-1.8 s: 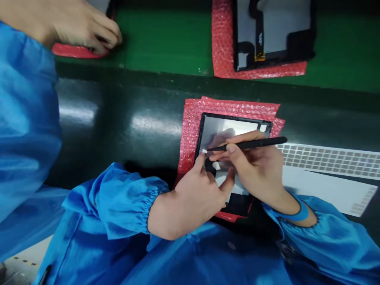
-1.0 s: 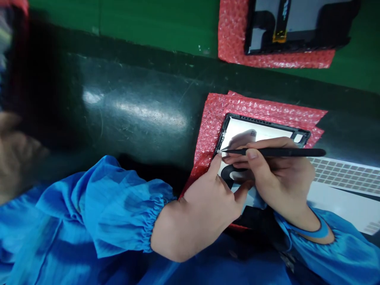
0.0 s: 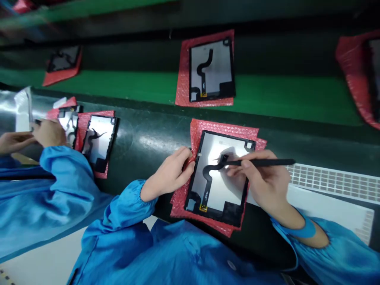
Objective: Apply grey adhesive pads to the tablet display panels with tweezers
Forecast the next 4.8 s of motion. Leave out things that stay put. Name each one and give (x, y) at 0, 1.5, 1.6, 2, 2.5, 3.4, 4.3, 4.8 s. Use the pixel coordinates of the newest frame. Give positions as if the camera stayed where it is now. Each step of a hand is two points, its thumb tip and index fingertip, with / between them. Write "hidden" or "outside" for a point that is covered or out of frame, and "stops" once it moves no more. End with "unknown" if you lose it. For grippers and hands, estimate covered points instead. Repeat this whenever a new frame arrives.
black tweezers: (258, 162) (355, 191) (356, 192) (355, 195) (349, 195) outside (278, 179) (340, 178)
display panel on red bubble wrap: (220, 177) (284, 65) stops
display panel on red bubble wrap: (211, 70) hidden hidden (199, 126) (225, 173) (219, 177) hidden hidden
display panel on red bubble wrap: (371, 78) (371, 78) (371, 78) (371, 78) (371, 78) (274, 100) (211, 174) (213, 168)
right hand: (241, 159)/(244, 160) (317, 174)/(326, 180) (317, 174)/(326, 180) (328, 180)/(322, 181) (336, 183)/(317, 183) (360, 181)/(349, 184) (275, 175)/(263, 166) (320, 170)/(309, 168)

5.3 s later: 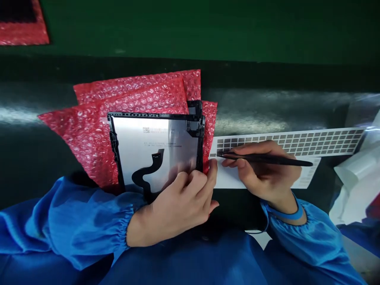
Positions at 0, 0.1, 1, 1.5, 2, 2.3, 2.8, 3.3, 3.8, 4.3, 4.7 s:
black tweezers: (266, 159) (266, 159) (270, 152) (242, 160) (241, 160) (240, 160) (250, 157) (378, 184) (370, 194) (368, 193) (379, 192)
left hand: (214, 199)/(210, 177) (214, 199)/(212, 175) (215, 197)/(213, 168) (193, 194)/(199, 175) (198, 197)/(198, 173) (199, 197)/(196, 168) (198, 195)/(196, 166) (225, 201)/(225, 179) (269, 213)/(286, 181) (266, 213)/(285, 182) (269, 214)/(288, 179)
right hand: (233, 160)/(235, 151) (231, 159)/(232, 151) (243, 153)/(245, 149) (222, 159)/(222, 155) (219, 161)/(218, 157) (219, 160)/(217, 157) (229, 157)/(229, 154) (334, 172)/(341, 171) (334, 187)/(334, 181) (332, 187)/(333, 181) (348, 184)/(344, 182)

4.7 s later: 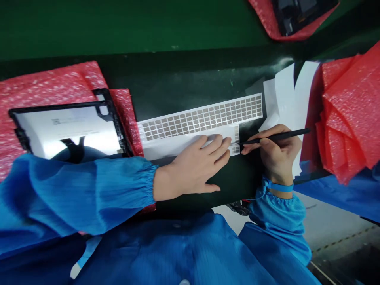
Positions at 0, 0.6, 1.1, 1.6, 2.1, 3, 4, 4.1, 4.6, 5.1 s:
black tweezers: (275, 137) (84, 109) (28, 124) (28, 125) (24, 125) (43, 113) (200, 134) (201, 134) (199, 148) (219, 145)
display panel on red bubble wrap: (71, 141) (71, 141) (71, 141) (71, 141) (71, 141) (71, 141) outside outside outside outside
display panel on red bubble wrap: (300, 13) (300, 13) (300, 13) (300, 13) (300, 13) (300, 13) (300, 13) (300, 13) outside (58, 12)
left hand: (219, 184)/(227, 149) (108, 177)/(111, 162) (117, 201)/(108, 172) (121, 205)/(109, 165) (119, 202)/(110, 163) (33, 166)/(14, 184) unknown
right hand: (257, 137)/(258, 137) (73, 118)/(85, 116) (28, 136)/(18, 126) (40, 140)/(17, 129) (35, 139)/(16, 129) (36, 114)/(40, 109) (183, 131)/(181, 125) (185, 133)/(181, 126) (182, 148)/(178, 141) (196, 140)/(197, 131)

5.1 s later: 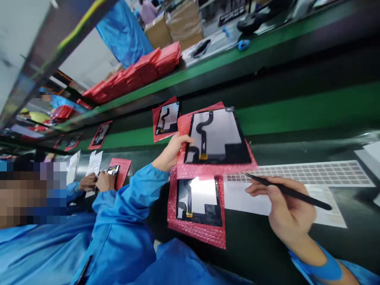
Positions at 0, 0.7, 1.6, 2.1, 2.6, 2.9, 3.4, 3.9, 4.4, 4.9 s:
black tweezers: (288, 191) (258, 173) (257, 179) (250, 173) (247, 178) (248, 178) (251, 171) (231, 161) stops
display panel on red bubble wrap: (216, 137) (192, 174) stops
left hand: (197, 133)/(195, 133) (199, 194)/(204, 180) (229, 224)/(227, 196) (228, 231)/(227, 199) (231, 236)/(228, 189) (232, 236)/(228, 189) (228, 235)/(219, 196) (215, 200)/(214, 181) stops
right hand: (268, 184)/(268, 179) (241, 171)/(247, 171) (240, 182)/(240, 179) (236, 176)/(237, 173) (234, 183)/(234, 177) (234, 183)/(233, 178) (239, 173)/(240, 173) (222, 163)/(225, 164) (220, 164)/(222, 164) (220, 164)/(222, 165)

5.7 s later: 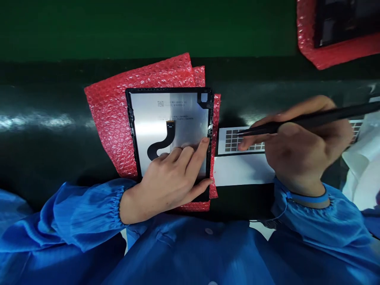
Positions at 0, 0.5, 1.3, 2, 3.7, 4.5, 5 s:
black tweezers: (309, 120) (301, 178) (310, 173) (287, 175) (306, 167) (303, 157) (282, 124)
display panel on red bubble wrap: (346, 20) (346, 20) (346, 20) (346, 20) hidden (174, 155) (174, 155)
white backing sheet with few pads: (261, 169) (261, 169) (255, 166) (237, 174) (233, 171) stops
left hand: (210, 174)/(205, 139) (231, 196)/(222, 177) (212, 204)/(197, 197) (224, 244)/(195, 235) unknown
right hand: (274, 119)/(275, 121) (284, 171)/(284, 168) (294, 167)/(291, 162) (273, 168)/(265, 162) (282, 162)/(276, 157) (273, 154)/(269, 148) (256, 123)/(255, 122)

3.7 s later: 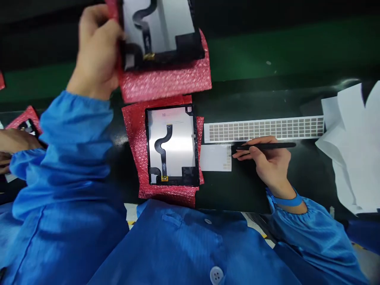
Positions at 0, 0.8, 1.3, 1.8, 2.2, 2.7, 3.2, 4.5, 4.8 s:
black tweezers: (266, 146) (257, 136) (240, 115) (239, 113) (231, 119) (223, 126) (221, 125) (255, 157) (253, 163)
right hand: (247, 142)/(247, 142) (237, 135)/(238, 134) (223, 115)/(227, 118) (224, 115)/(227, 117) (220, 122)/(220, 121) (212, 130)/(211, 128) (211, 129)/(209, 127) (238, 159)/(239, 155) (235, 166)/(236, 159)

